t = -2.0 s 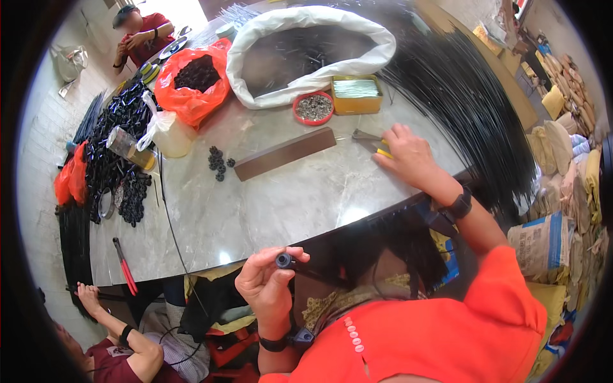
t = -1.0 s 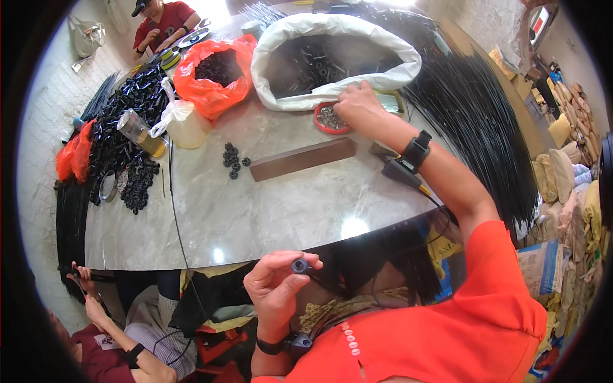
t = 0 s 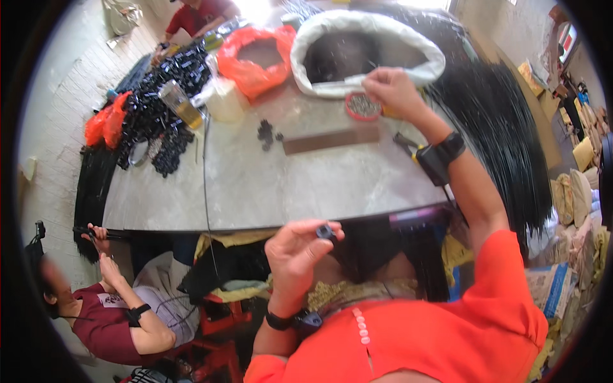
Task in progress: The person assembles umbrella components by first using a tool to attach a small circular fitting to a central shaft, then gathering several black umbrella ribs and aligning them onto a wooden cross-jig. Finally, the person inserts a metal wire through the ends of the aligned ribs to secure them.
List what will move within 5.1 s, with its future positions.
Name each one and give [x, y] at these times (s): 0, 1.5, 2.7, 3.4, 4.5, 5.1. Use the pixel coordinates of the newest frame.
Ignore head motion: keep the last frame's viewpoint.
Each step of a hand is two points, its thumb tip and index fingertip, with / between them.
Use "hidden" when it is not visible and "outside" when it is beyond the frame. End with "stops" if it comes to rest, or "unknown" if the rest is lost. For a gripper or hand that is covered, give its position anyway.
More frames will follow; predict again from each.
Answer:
yellow-handled cutting pliers: [414, 150] [414, 150] [414, 150] [414, 150] [419, 151] [441, 164]
black umbrella frame with round fitting: [335, 239] [336, 238] [326, 239] [325, 241] [332, 235] [339, 227]
short metal wire pin: [356, 81] [331, 232] [324, 230] [322, 228] hidden hidden
left hand: [327, 241]/[323, 223] [326, 242]/[319, 221] [323, 243]/[308, 225] [318, 239]/[309, 222] [323, 234]/[317, 218] [335, 231]/[331, 213]
right hand: [365, 84]/[366, 88] [353, 220]/[350, 221] [331, 228]/[326, 228] [326, 227]/[322, 208] [420, 161]/[431, 146] [442, 147]/[426, 155]

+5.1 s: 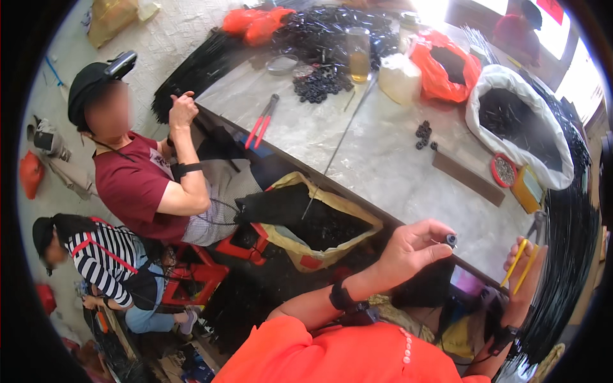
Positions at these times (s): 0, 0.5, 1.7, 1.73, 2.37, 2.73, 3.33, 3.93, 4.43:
yellow-handled cutting pliers: [526, 253] [476, 281] [475, 275] [476, 275] [480, 269] [480, 268] [482, 269] [476, 269] [476, 269]
black umbrella frame with round fitting: [448, 249] [441, 251] [442, 260] [442, 260] [444, 259] [441, 254] [437, 257] stops
left hand: [444, 250]/[449, 234] [436, 247]/[442, 228] [439, 253]/[444, 235] [439, 254]/[445, 235] [440, 252]/[444, 234] [437, 245]/[441, 230] [434, 248]/[437, 232] stops
right hand: [534, 240]/[520, 239] [472, 299]/[467, 294] [471, 291]/[460, 283] [472, 291]/[460, 282] [473, 290]/[475, 282] [474, 285]/[474, 274] [472, 285]/[477, 285] [465, 282]/[465, 282] [465, 282]/[466, 282]

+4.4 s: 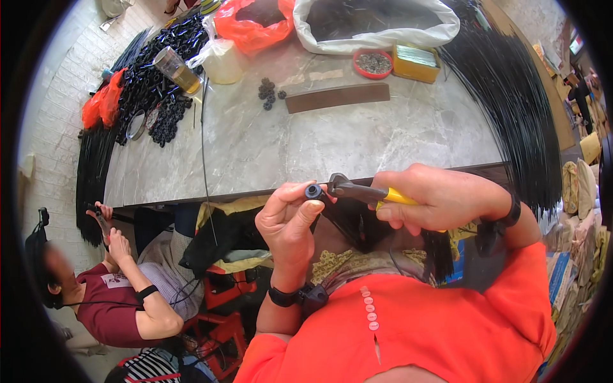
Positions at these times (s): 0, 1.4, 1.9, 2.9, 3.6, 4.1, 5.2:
yellow-handled cutting pliers: [381, 195] [419, 103] [422, 99] [429, 109] stops
black umbrella frame with round fitting: [331, 207] [330, 219] [312, 218] [224, 264] [305, 249] [343, 223] [351, 255]
left hand: [322, 202]/[314, 185] [363, 235]/[362, 229] [356, 237]/[351, 236] [338, 244]/[335, 238] [300, 252]/[299, 239] [308, 241]/[306, 218] [348, 289]/[345, 289]
right hand: [383, 213]/[391, 208] [415, 114]/[427, 109] [410, 119]/[424, 108] [343, 318]/[323, 310] [384, 290]/[375, 274] [413, 232]/[404, 224] [445, 200]/[438, 196]

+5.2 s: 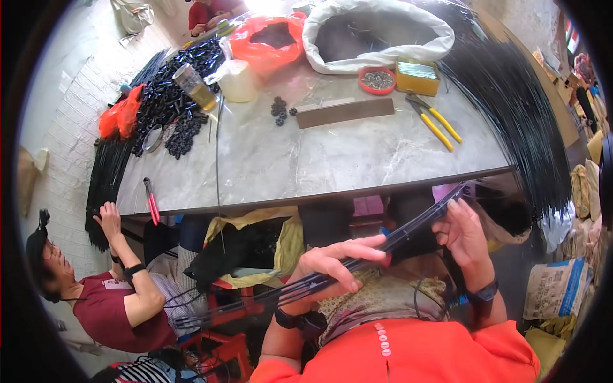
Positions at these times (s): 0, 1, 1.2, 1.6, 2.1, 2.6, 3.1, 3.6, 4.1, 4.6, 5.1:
black umbrella frame with round fitting: [359, 259] [370, 194] [360, 197] [353, 196] [327, 205] [329, 215] [345, 218] [427, 185] [464, 249] [476, 251] [446, 260]
left hand: [355, 291]/[351, 291] [327, 200]/[341, 189] [322, 192]/[334, 182] [321, 199]/[320, 195] [303, 198]/[307, 195] [269, 215]/[267, 212] [276, 268]/[315, 219] [387, 261]/[391, 245] [428, 260]/[448, 240] [417, 298]/[427, 293] [423, 293]/[435, 283]
right hand: [453, 203]/[445, 200] [369, 56]/[378, 72] [349, 58]/[362, 73] [341, 69]/[359, 80] [293, 71]/[312, 80] [286, 110]/[310, 112] [320, 95]/[333, 97] [555, 59]/[551, 41] [480, 274]/[490, 275] [480, 277]/[484, 282] [444, 286]/[451, 282]

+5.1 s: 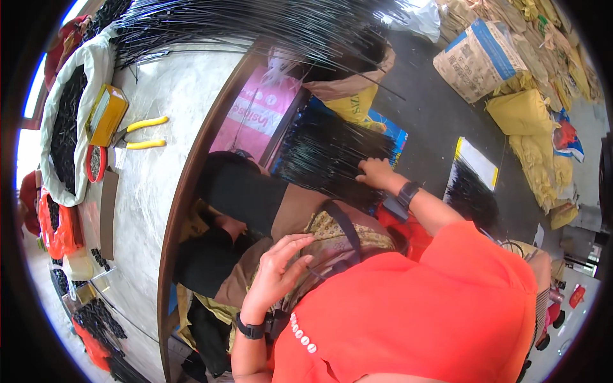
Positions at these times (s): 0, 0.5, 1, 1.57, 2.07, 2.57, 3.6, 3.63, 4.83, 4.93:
bundle of loose black umbrella ribs: hidden hidden hidden hidden hidden hidden outside outside [207, 67] [207, 67]
left hand: [311, 259]/[313, 239] [287, 262]/[286, 246] [217, 265]/[215, 251] [129, 198]/[140, 173] [230, 61]/[235, 53] [239, 44]/[245, 36] [248, 17]/[262, 13] [246, 15]/[263, 12] [208, 81]/[222, 78] [210, 82]/[222, 80]
right hand: [358, 180]/[362, 168] [355, 186]/[358, 177] [311, 167]/[311, 159] [291, 74]/[292, 54] [256, 16]/outside [243, 10]/outside outside outside/[247, 7] [199, 44]/[214, 48] [201, 38]/[215, 41]

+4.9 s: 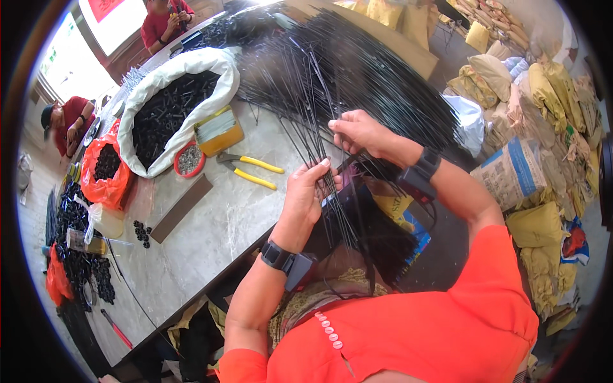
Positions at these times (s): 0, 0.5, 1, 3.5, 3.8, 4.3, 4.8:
bundle of loose black umbrella ribs: [324, 148] [324, 151] [325, 151] [168, 112] [154, 155] [202, 176] [110, 234]
left hand: [324, 161]/[330, 162] [323, 160]/[327, 163] [323, 159]/[327, 163] [228, 189]/[228, 164] [209, 219]/[209, 207] [198, 244]/[217, 250] [154, 289]/[166, 280]
right hand: [327, 125]/[335, 132] [317, 128]/[329, 135] [322, 125]/[333, 140] [155, 126]/[158, 139] [142, 171]/[146, 188] [328, 236]/[342, 240] [278, 188]/[272, 172]

